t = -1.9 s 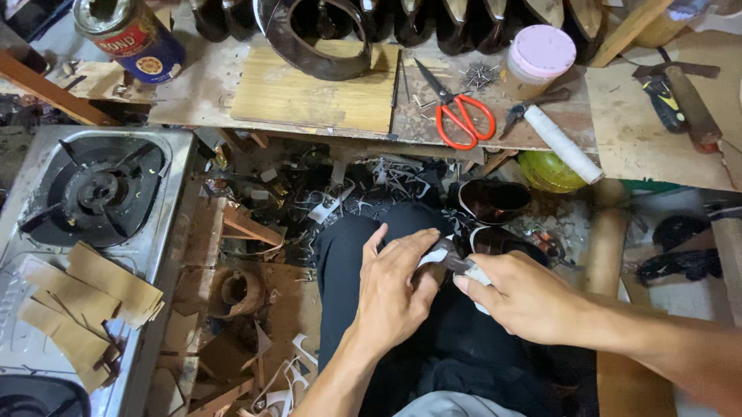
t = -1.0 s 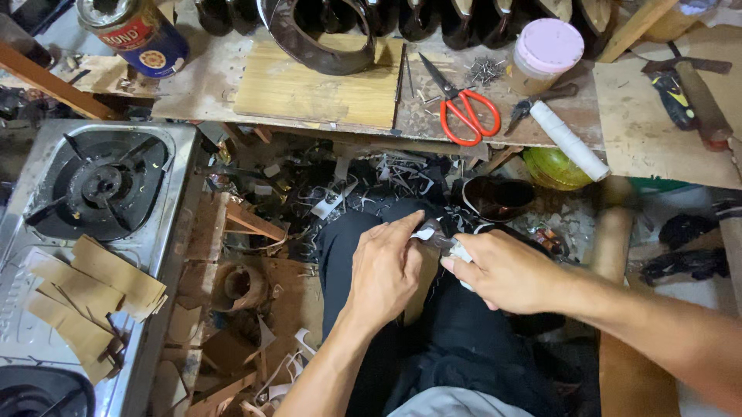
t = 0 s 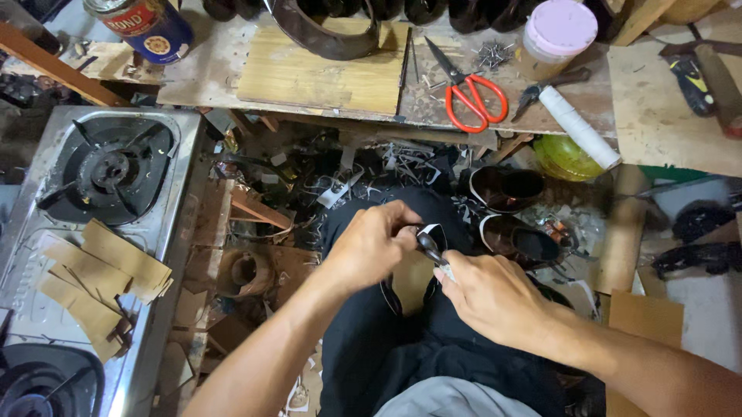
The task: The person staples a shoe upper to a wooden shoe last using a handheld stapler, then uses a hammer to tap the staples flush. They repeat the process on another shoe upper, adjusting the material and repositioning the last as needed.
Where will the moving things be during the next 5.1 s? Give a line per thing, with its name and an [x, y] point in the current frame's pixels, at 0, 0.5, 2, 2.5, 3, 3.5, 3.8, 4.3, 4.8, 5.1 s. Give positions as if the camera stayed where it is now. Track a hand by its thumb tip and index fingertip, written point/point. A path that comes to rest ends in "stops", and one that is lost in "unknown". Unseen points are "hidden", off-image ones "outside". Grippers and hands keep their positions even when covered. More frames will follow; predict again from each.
brown shoe upper on wooden last: [412, 278] [411, 287] [392, 262] [417, 268] [397, 264] [415, 307] [421, 311] [423, 317] [393, 223] [401, 232]
metal pincers with white-wrapped handles: [442, 265] [439, 252] [442, 316] [442, 344] [442, 344] [442, 344] [442, 344] [446, 346] [449, 346] [494, 282]
left hand: [408, 236]/[413, 227] [401, 246]/[407, 215] [378, 244]/[375, 202] [365, 231]/[357, 181] [364, 255]/[372, 236] [380, 309]/[381, 297] [380, 311]/[381, 308] [372, 312]/[449, 284] [433, 252]/[411, 218] [435, 256]/[421, 225]
right hand: [442, 277]/[458, 277] [434, 267]/[444, 282] [464, 333]/[473, 324] [486, 261]/[452, 263] [455, 338]/[449, 289] [462, 290]/[456, 284] [468, 291]/[465, 290] [467, 298]/[454, 295] [456, 369]/[443, 336] [481, 306]/[475, 289]

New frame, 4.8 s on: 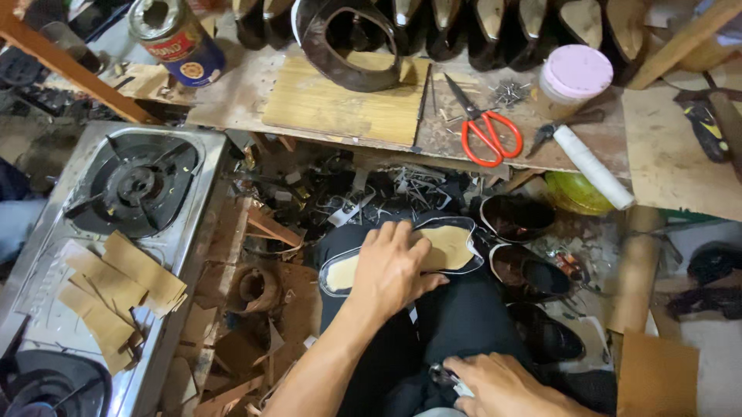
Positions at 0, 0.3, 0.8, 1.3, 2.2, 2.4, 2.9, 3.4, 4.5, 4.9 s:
brown shoe upper on wooden last: [406, 255] [413, 263] [412, 268] [407, 273] [411, 264] [411, 265] [405, 262] [400, 272] [405, 250] [404, 251]
metal pincers with white-wrapped handles: [459, 387] [508, 326] [515, 267] [485, 246] [529, 237] [494, 258] [471, 264] [522, 248] [388, 353] [373, 351]
left hand: [445, 286]/[424, 251] [446, 289]/[434, 257] [447, 288]/[435, 254] [448, 287]/[439, 258] [448, 285]/[439, 256] [449, 283]/[439, 254] [447, 284]/[438, 260] [462, 275]/[446, 239] [370, 309]/[362, 285] [369, 304]/[360, 284]
right hand: [462, 407]/[450, 370] [491, 343]/[484, 324] [494, 277]/[481, 263] [477, 254]/[481, 263] [501, 238]/[490, 242] [473, 261]/[470, 270] [470, 264]/[468, 275] [510, 252]/[500, 267] [416, 329]/[405, 318] [397, 318]/[402, 307]

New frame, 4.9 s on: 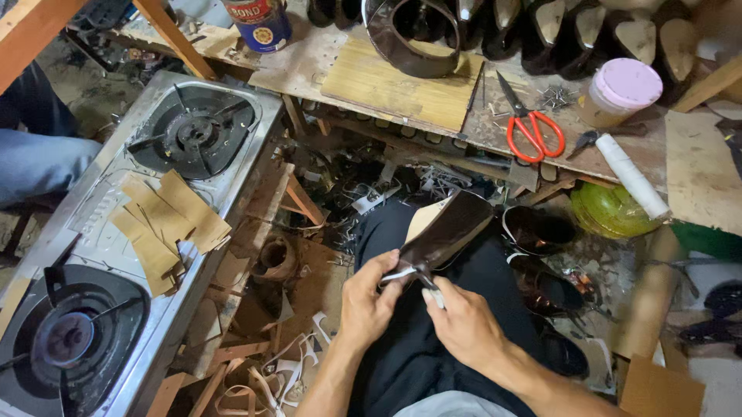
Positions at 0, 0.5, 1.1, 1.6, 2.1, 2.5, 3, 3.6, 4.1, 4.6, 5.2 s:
brown shoe upper on wooden last: [441, 234] [445, 232] [444, 227] [442, 226] [464, 254] [420, 246] [373, 226] [38, 298] [268, 274] [446, 298] [472, 300]
metal pincers with white-wrapped handles: [432, 292] [432, 286] [433, 284] [436, 279] [525, 215] [516, 280] [460, 270] [107, 304] [343, 216] [504, 281] [502, 265]
left hand: [399, 279]/[393, 259] [397, 264]/[395, 244] [404, 259]/[405, 236] [396, 261]/[401, 230] [388, 280]/[401, 246] [368, 242]/[373, 222] [328, 245]/[346, 232] [378, 251]/[365, 226] [173, 298]/[207, 234] [450, 274]/[434, 236] [481, 283]/[462, 236]
right hand: [425, 295]/[430, 287] [428, 289]/[439, 289] [436, 296]/[438, 292] [429, 285]/[434, 277] [523, 216]/[509, 221] [479, 293]/[485, 266] [426, 253]/[431, 232] [134, 291]/[89, 281] [330, 242]/[323, 232] [502, 288]/[492, 284] [532, 286]/[492, 250]

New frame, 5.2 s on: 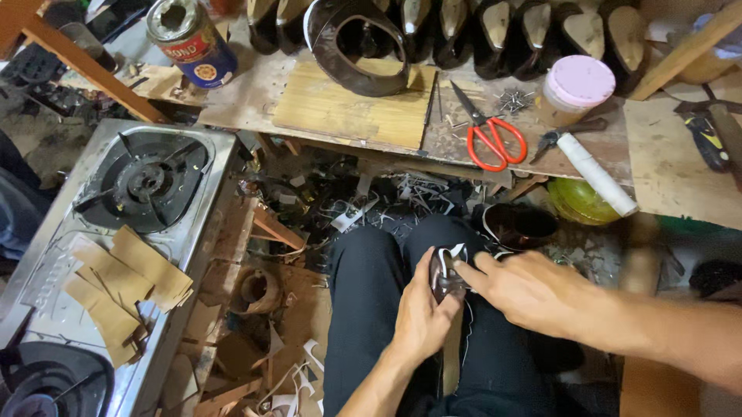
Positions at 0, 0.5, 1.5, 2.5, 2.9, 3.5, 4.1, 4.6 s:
brown shoe upper on wooden last: [450, 315] [457, 321] [463, 327] [460, 332] [460, 334] [464, 339] [472, 341] [471, 341]
metal pincers with white-wrapped handles: [475, 276] [494, 295] [495, 285] [493, 297] [496, 313] [501, 319] [506, 334] [501, 342]
left hand: [456, 297]/[433, 249] [448, 286]/[440, 252] [458, 288]/[453, 254] [455, 280]/[450, 256] [454, 290]/[460, 258] [461, 300]/[464, 262] [475, 316]/[469, 273] [471, 322]/[462, 280]
right hand: [507, 294]/[463, 261] [495, 310]/[479, 292] [520, 302]/[490, 267] [502, 311]/[477, 268] [500, 322]/[488, 276] [506, 334]/[500, 295] [509, 346]/[502, 318] [502, 351]/[488, 312]

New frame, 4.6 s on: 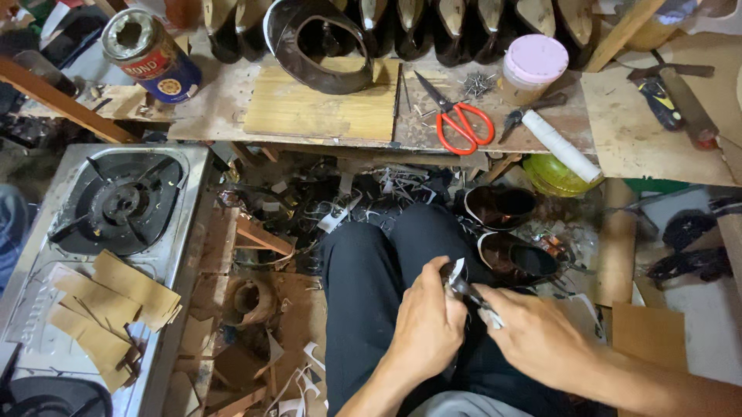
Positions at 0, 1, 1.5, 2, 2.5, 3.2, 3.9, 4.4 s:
brown shoe upper on wooden last: [456, 313] [444, 327] [442, 331] [431, 322] [416, 299] stops
metal pincers with white-wrapped handles: [483, 309] [470, 320] [464, 312] [451, 297] [452, 372] stops
hammer with white-wrapped handle: [554, 140] [554, 140] [554, 140] [554, 140] [554, 140] [559, 180] [473, 258] [453, 274]
left hand: [454, 294]/[441, 256] [431, 298]/[436, 265] [424, 309]/[424, 271] [410, 295]/[414, 258] [388, 234]/[391, 223] [371, 212]/[414, 219] [359, 216]/[413, 219] [353, 219]/[405, 217]
right hand: [486, 318]/[470, 283] [477, 335]/[470, 303] [463, 323]/[475, 323] [447, 309]/[458, 307] [474, 264]/[483, 245] [503, 198]/[514, 176] [447, 277]/[442, 266] [434, 290]/[431, 259]

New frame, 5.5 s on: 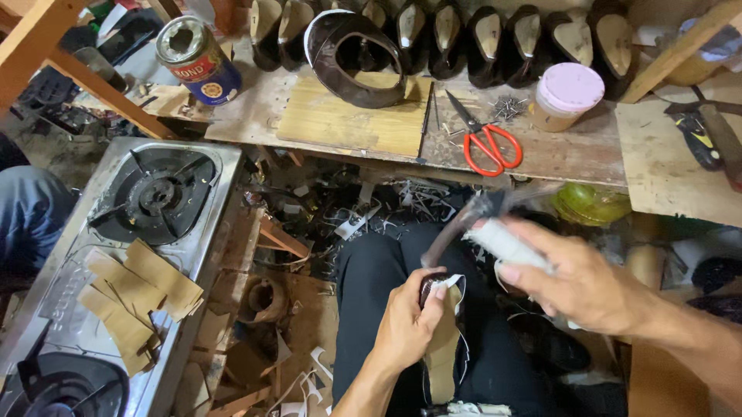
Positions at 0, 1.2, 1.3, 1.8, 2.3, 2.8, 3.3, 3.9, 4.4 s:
brown shoe upper on wooden last: [442, 339] [418, 329] [416, 326] [418, 321] [425, 322] [447, 329] [419, 319] [410, 314] [443, 324]
metal pincers with white-wrapped handles: [466, 409] [445, 404] [456, 404] [494, 328] [528, 340] [482, 347] [470, 315] [541, 134] [485, 311]
hammer with white-wrapped handle: [510, 246] [603, 173] stops
left hand: [443, 288]/[442, 275] [411, 290]/[410, 258] [408, 288]/[406, 260] [385, 276]/[408, 261] [391, 271]/[416, 261] [426, 293]/[442, 275] [381, 258]/[413, 265] [376, 257]/[404, 262] [445, 300]/[434, 272]
right hand: [503, 274]/[498, 230] [464, 410]/[448, 392] [461, 411]/[449, 393] [491, 375]/[478, 357] [527, 384]/[485, 315] [496, 364]/[473, 362] [458, 319]/[463, 317] [529, 128]/[524, 134] [496, 326]/[495, 326]

